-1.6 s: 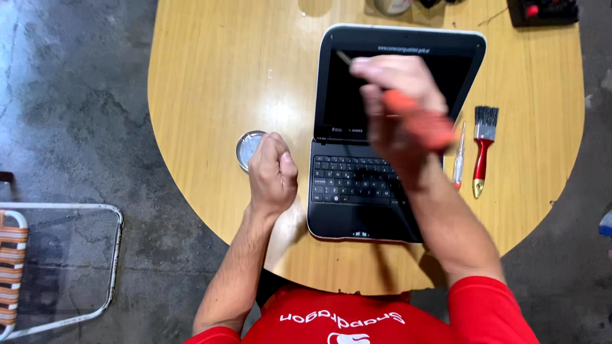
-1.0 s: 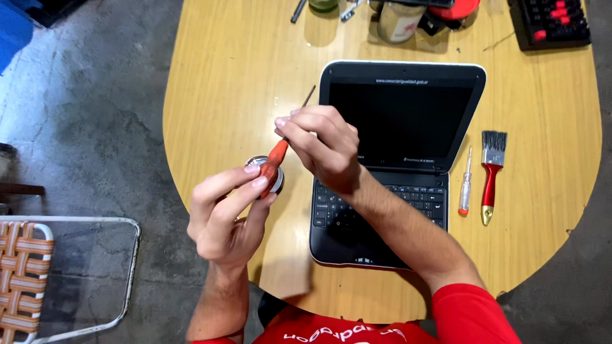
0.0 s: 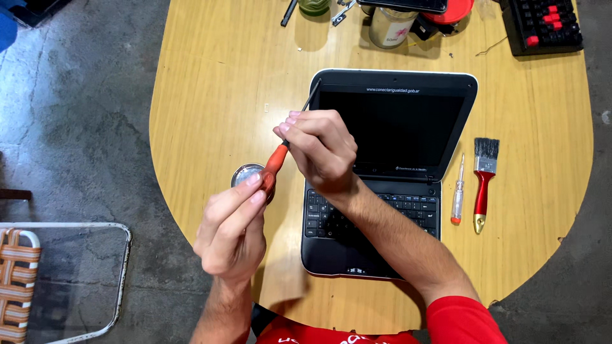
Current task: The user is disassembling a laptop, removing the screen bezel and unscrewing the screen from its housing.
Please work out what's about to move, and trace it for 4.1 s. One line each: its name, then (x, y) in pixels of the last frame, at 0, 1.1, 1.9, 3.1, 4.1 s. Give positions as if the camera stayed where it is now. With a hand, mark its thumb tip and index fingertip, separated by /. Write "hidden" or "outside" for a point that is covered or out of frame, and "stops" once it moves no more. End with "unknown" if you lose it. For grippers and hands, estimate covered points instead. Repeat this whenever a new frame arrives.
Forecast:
orange-handled screwdriver: (285, 144) (308, 123) (288, 153) (283, 160) (350, 95)
small black and white laptop: (378, 177) (375, 172) (366, 188) stops
black screen bezel: (393, 85) (413, 79) (380, 95) (378, 96) (394, 91)
left hand: (258, 198)/(259, 198) (341, 138)/(296, 126) (328, 166)/(287, 148) (305, 132)/(304, 140) (309, 137)/(285, 94)
right hand: (281, 127)/(280, 130) (351, 73)/(361, 57) (295, 126)/(305, 94) (293, 127)/(281, 120) (309, 115)/(310, 108)

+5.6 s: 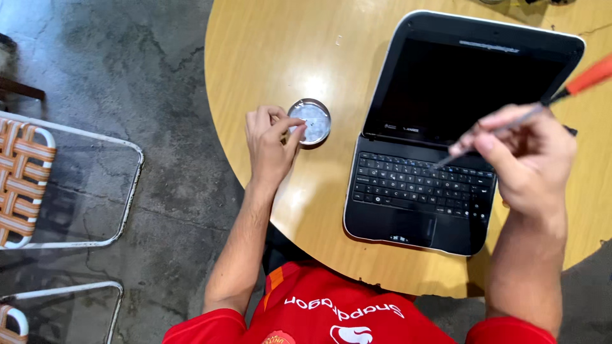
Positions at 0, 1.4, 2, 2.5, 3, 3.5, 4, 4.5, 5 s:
orange-handled screwdriver: (550, 99) (552, 204) (539, 210) (512, 223) (495, 225) (509, 213) (510, 201) stops
small black and white laptop: (435, 143) (435, 143) (435, 143) (435, 143) (442, 141) (445, 137) (436, 135) (444, 134) (449, 137)
black screen bezel: (490, 40) (490, 40) (490, 40) (490, 40) (436, 128) (435, 125) (475, 26) (493, 29) (496, 55)
left hand: (305, 125)/(302, 123) (301, 140)/(318, 123) (294, 145)/(315, 124) (376, 221)/(363, 184) (381, 230)/(377, 174) (398, 193)/(391, 142) (392, 144)/(385, 107) (385, 146)/(384, 108) (383, 145)/(380, 108)
right hand: (476, 137)/(485, 125) (505, 220)/(511, 215) (499, 232)/(504, 218) (491, 256)/(488, 241) (479, 254)/(478, 235) (495, 241)/(495, 221) (505, 223)/(514, 216) (546, 136)/(581, 114) (594, 110)/(594, 92)

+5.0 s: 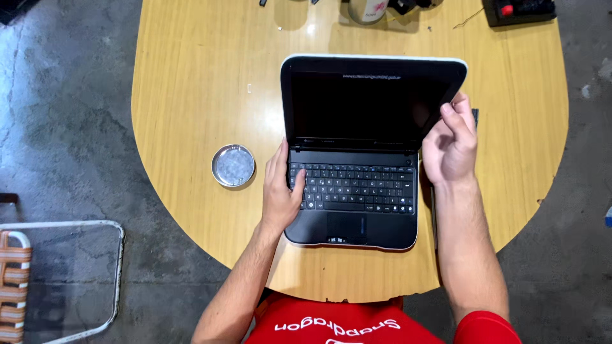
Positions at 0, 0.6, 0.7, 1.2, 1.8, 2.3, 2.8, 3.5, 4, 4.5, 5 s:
small black and white laptop: (356, 150) (359, 162) (361, 165) (359, 167) (356, 165) (356, 165) (355, 162) (353, 164) (352, 165) (348, 176) (349, 180)
black screen bezel: (372, 72) (374, 95) (374, 100) (373, 110) (375, 107) (375, 107) (375, 106) (380, 111) (382, 117) (377, 124) (379, 146)
left hand: (302, 171)/(286, 141) (303, 172)/(287, 143) (304, 173)/(289, 146) (319, 180)/(317, 160) (341, 186)/(334, 163) (327, 168)/(338, 148) (325, 167)/(334, 151) (296, 186)/(273, 153) (295, 186)/(274, 159) (295, 143)/(277, 106) (290, 157)/(289, 148)
right hand: (447, 102)/(445, 87) (436, 137)/(450, 114) (435, 142)/(449, 118) (430, 159)/(467, 145) (337, 201)/(362, 161) (331, 183)/(359, 151) (334, 176)/(359, 153) (295, 175)/(296, 149) (291, 162)/(298, 153) (285, 160)/(305, 165) (292, 159)/(301, 168)

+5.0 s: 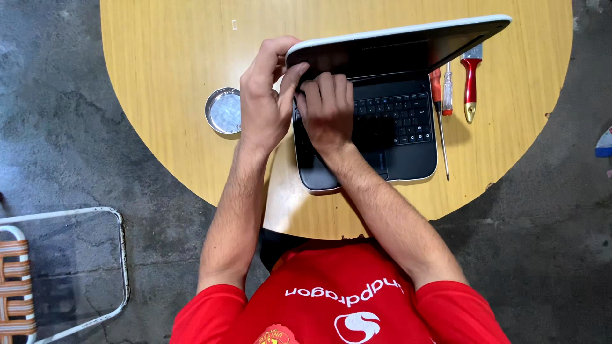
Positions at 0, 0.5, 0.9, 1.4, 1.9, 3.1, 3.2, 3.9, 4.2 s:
small black and white laptop: (365, 92) (368, 103) (369, 101) (370, 95) (371, 87) (371, 65) stops
black screen bezel: (398, 41) (399, 53) (401, 62) (402, 53) (395, 37) outside outside outside outside
left hand: (302, 62)/(300, 49) (304, 84)/(309, 76) (304, 75)/(305, 69) (305, 68)/(301, 49) (305, 80)/(273, 62) (405, 105)/(415, 84) (408, 105)/(416, 87) stops
right hand: (299, 83)/(309, 93) (307, 97)/(310, 97) (308, 100)/(309, 100) (323, 106)/(326, 89) (482, 49)/(462, 50) (458, 50)/(439, 41) (456, 49)/(440, 45) (425, 57)/(416, 55) (424, 58)/(416, 57)

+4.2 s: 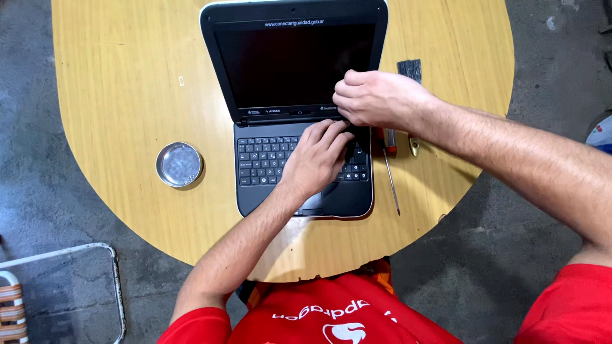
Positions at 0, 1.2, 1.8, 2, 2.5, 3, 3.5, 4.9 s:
left hand: (346, 149)/(351, 138) (333, 152)/(330, 147) (321, 129)/(326, 100) (332, 126)/(328, 100) (335, 114)/(324, 106) (345, 124)/(331, 105) (348, 127)/(340, 103) (225, 63)/outside
right hand: (353, 105)/(346, 104) (305, 115)/(332, 101) (341, 115)/(346, 92) (373, 92)/(357, 83) (352, 87)/(355, 93) (349, 89)/(354, 94) (390, 45)/(366, 37) (376, 68)/outside

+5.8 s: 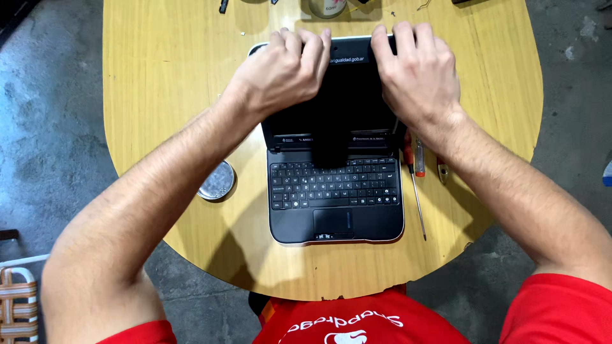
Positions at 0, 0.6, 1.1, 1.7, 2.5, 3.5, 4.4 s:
black screen bezel: (337, 54) (335, 62) (326, 66) (325, 64) (332, 72) (276, 170) (243, 156)
left hand: (314, 45)/(320, 30) (307, 56)/(308, 42) (247, 83)/(255, 65) (263, 99)/(264, 54) (266, 93)/(254, 53) (236, 191)/(225, 168) (190, 239)/(229, 222)
right hand: (395, 48)/(384, 27) (380, 55)/(378, 42) (386, 62)/(378, 48) (378, 68)/(374, 50) (256, 65)/(250, 58) (362, 177)/(353, 138) (301, 173)/(297, 159)

